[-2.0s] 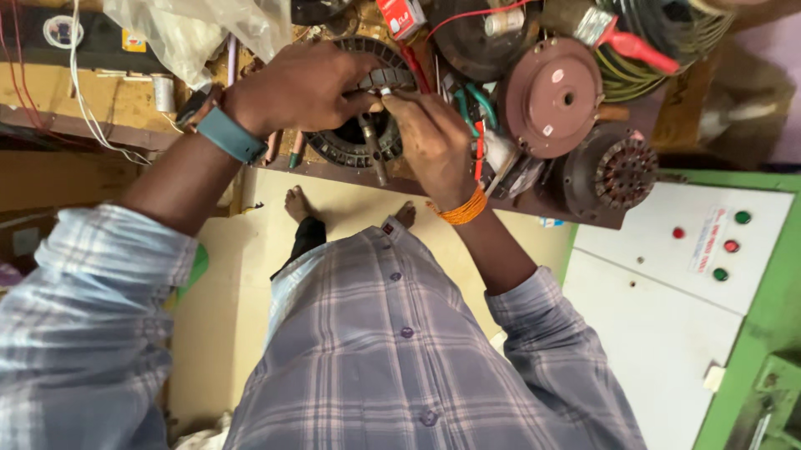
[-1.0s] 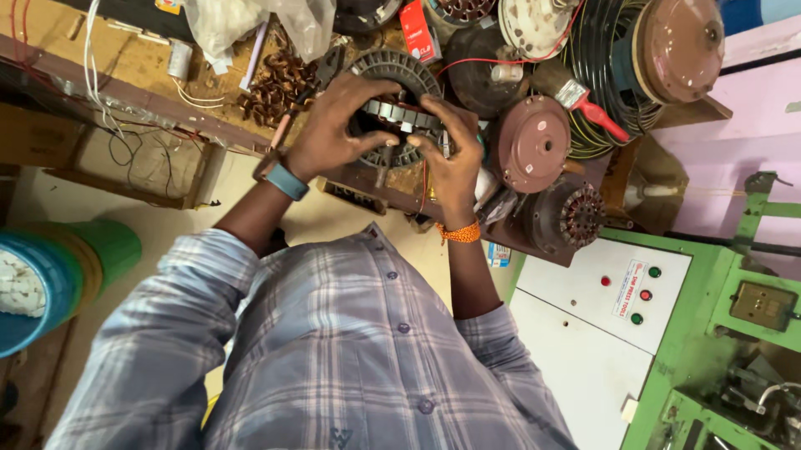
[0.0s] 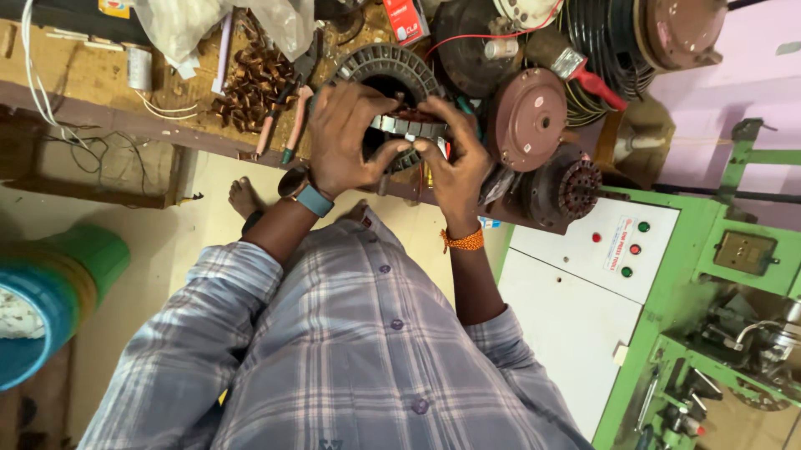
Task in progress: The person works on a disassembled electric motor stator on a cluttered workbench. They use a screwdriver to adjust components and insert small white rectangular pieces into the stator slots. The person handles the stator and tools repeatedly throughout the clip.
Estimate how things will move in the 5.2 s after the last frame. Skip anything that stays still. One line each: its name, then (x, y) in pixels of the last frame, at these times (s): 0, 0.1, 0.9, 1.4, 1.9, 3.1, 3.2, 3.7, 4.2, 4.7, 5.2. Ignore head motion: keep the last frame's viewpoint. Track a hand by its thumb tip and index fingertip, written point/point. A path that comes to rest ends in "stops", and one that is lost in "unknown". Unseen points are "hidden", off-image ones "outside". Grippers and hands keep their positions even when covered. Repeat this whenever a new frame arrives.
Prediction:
copper-wound stator with shaft: (407, 127) (403, 127) (387, 129) (390, 140) (397, 135) (390, 151) (390, 150) (394, 140) (404, 137) (416, 137) (411, 124)
left hand: (411, 143)/(390, 101) (408, 143)/(385, 103) (392, 144)/(380, 107) (399, 150)/(380, 120) (397, 155)/(392, 105) (373, 163)/(396, 133) (372, 164)/(395, 131) (376, 151)/(398, 123) (372, 144)/(399, 92) (388, 151)/(413, 103) (393, 141)/(414, 88)
right hand: (413, 139)/(429, 106) (410, 138)/(425, 106) (399, 141)/(415, 104) (407, 158)/(413, 124) (406, 160)/(439, 134) (438, 191)/(456, 168) (427, 192)/(425, 170) (402, 187)/(395, 168) (405, 168)/(393, 162) (410, 155)/(403, 149) (415, 161)/(410, 154)

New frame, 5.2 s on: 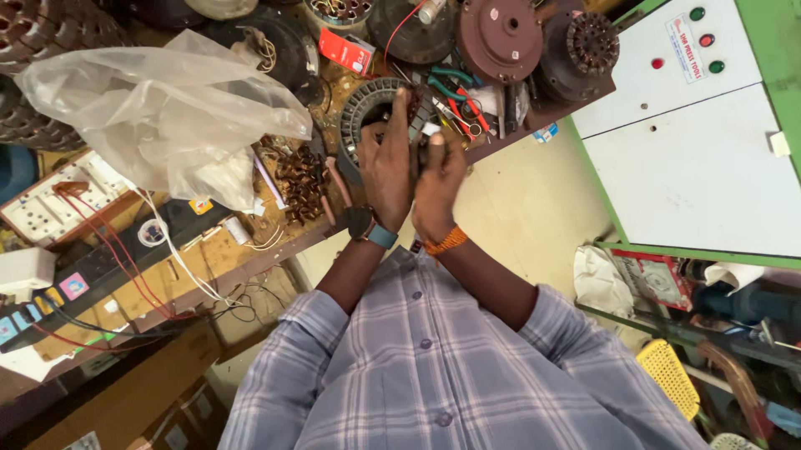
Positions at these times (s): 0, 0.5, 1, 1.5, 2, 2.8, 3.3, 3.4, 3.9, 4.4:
copper-wound stator with shaft: (414, 115) (398, 135) (389, 113) (385, 117) (388, 117) (400, 111) (405, 102) (404, 103) (403, 104) (399, 108)
small white insulation piece: (431, 129) (558, 159) (523, 66) (426, 136) (403, 129) (430, 115) (425, 99) (417, 103) (411, 116) (461, 50)
left hand: (412, 137)/(396, 90) (381, 117)/(408, 125) (416, 133)/(358, 107) (394, 144)/(375, 96) (396, 128)/(375, 107) (406, 125)/(393, 101) (407, 120)/(396, 99) (408, 118)/(395, 98) (408, 126)/(394, 94) (406, 116)/(384, 108)
right hand: (438, 137)/(430, 135) (567, 167)/(567, 165) (523, 74)/(527, 55) (423, 131)/(429, 122) (405, 125)/(408, 120) (428, 104)/(429, 102) (428, 89)/(425, 83) (425, 94)/(419, 88) (426, 102)/(417, 103) (468, 45)/(473, 27)

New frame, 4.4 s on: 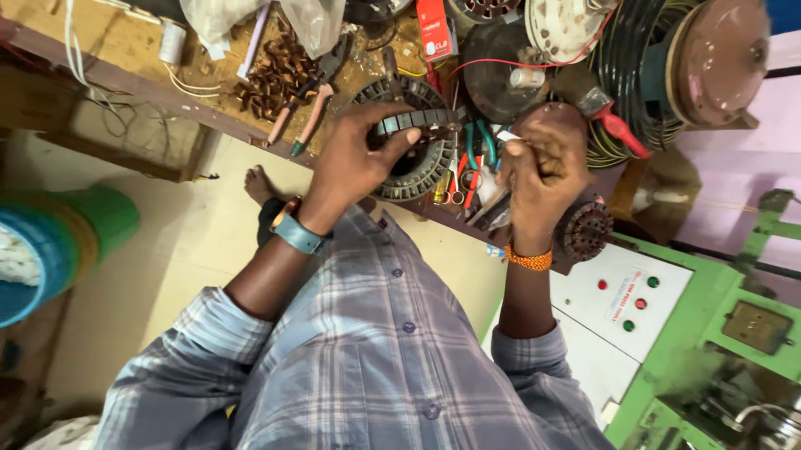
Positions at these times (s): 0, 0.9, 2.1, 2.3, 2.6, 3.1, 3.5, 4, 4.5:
copper-wound stator with shaft: (417, 121) (422, 125) (432, 127) (437, 128) (446, 123) (441, 127) (432, 123) (410, 146) (409, 157)
small white insulation piece: (507, 136) (434, 133) (432, 136) (435, 136) (439, 133) (438, 135) (434, 132) (423, 156) (412, 166)
left hand: (415, 134)/(407, 108) (415, 144)/(414, 105) (422, 146)/(428, 108) (424, 149)/(429, 108) (428, 147)/(437, 104) (423, 148)/(434, 107) (422, 145)/(428, 106) (421, 183)/(413, 119) (415, 170)/(401, 140)
right hand: (515, 139)/(532, 132) (451, 137)/(452, 127) (453, 151)/(437, 137) (455, 150)/(442, 141) (456, 146)/(447, 134) (451, 156)/(440, 139) (454, 147)/(439, 132) (430, 170)/(443, 126) (419, 170)/(422, 130)

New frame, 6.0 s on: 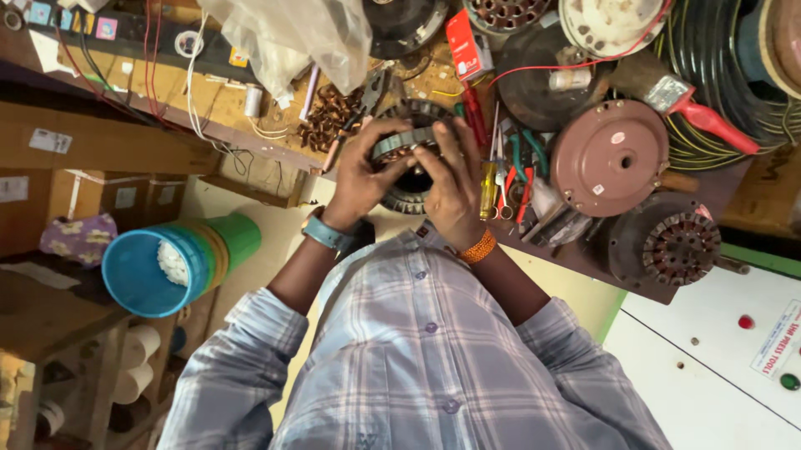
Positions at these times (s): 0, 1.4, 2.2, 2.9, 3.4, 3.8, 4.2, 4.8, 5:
copper-wound stator with shaft: (405, 144) (414, 144) (416, 156) (415, 151) (413, 151) (413, 148) (411, 149) (416, 146) (419, 148)
green-handled screwdriver: (459, 111) (459, 111) (459, 111) (501, 118) (537, 123) (419, 144) (403, 147) (473, 138) (463, 143)
left hand: (415, 159)/(406, 124) (422, 166)/(415, 126) (414, 176)/(420, 136) (414, 169)/(410, 132) (419, 176)/(408, 119) (422, 166)/(418, 129) (431, 163)/(429, 125) (427, 166)/(424, 129) (425, 170)/(422, 130)
right hand: (437, 159)/(421, 145) (445, 177)/(445, 151) (476, 174)/(475, 157) (428, 143)/(429, 111) (544, 129)/(624, 87) (446, 145)/(463, 100) (430, 153)/(404, 118) (486, 141)/(528, 87) (476, 148)/(503, 106)

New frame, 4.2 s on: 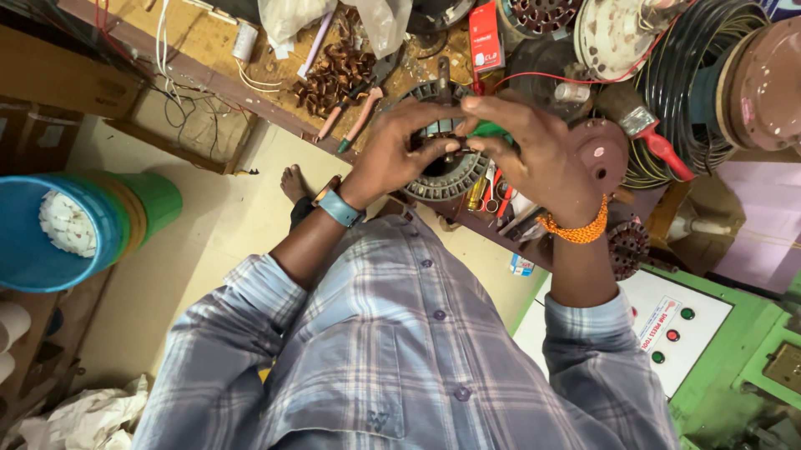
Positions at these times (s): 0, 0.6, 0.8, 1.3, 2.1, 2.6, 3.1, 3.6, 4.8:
green-handled screwdriver: (486, 130) (534, 132) (522, 137) (483, 154) hidden hidden hidden hidden hidden
steel scissors: (491, 190) (491, 190) (491, 190) (491, 190) (491, 190) (491, 190) (491, 190) (491, 190) (517, 205)
left hand: (455, 149)/(461, 111) (450, 151)/(456, 115) (446, 156)/(454, 115) (453, 151)/(466, 117) (251, 101)/(253, 99) (265, 65)/(271, 44) (270, 78)/(272, 51) (220, 54)/(217, 26) (348, 43)/(357, 32)
right hand: (474, 140)/(474, 100) (524, 137)/(579, 95) (512, 143)/(556, 108) (483, 161)/(494, 163) (454, 176)/(456, 153) (482, 181)/(482, 175) (491, 205)/(488, 199) (483, 216)/(480, 211) (500, 243)/(523, 215)

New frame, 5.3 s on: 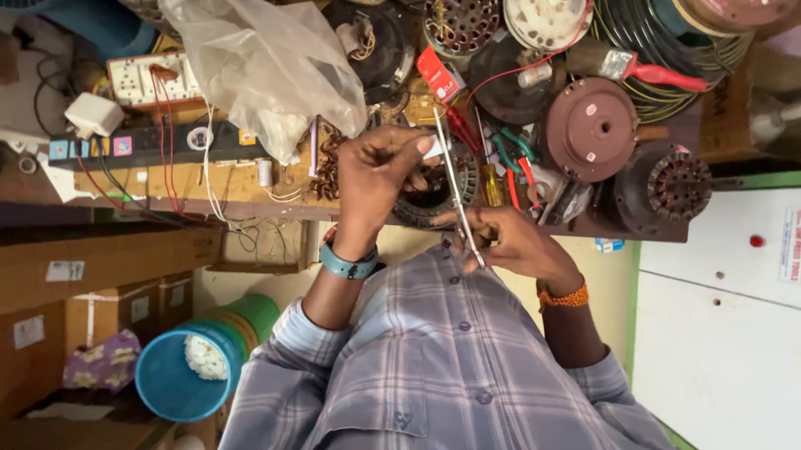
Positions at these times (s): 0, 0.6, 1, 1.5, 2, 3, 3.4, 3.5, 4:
steel scissors: (456, 190) (457, 187) (462, 192) (489, 156) hidden hidden hidden hidden hidden
small white insulation piece: (432, 148) (433, 151) (437, 158) (383, 161) (425, 194) (420, 197) (426, 192) (425, 192) (416, 193)
left hand: (425, 144)/(428, 140) (426, 144)/(430, 147) (431, 150)/(433, 155) (380, 163)/(376, 163) (418, 196)/(415, 199) (412, 200)/(412, 196) (427, 192)/(423, 180) (421, 194)/(417, 183) (412, 198)/(411, 188)
right hand: (460, 268)/(440, 221) (466, 269)/(443, 226) (466, 263)/(454, 248) (475, 216)/(477, 204) (453, 202)/(444, 179) (435, 203)/(432, 189) (438, 193)/(434, 188) (428, 191)/(429, 181) (425, 189)/(428, 181)

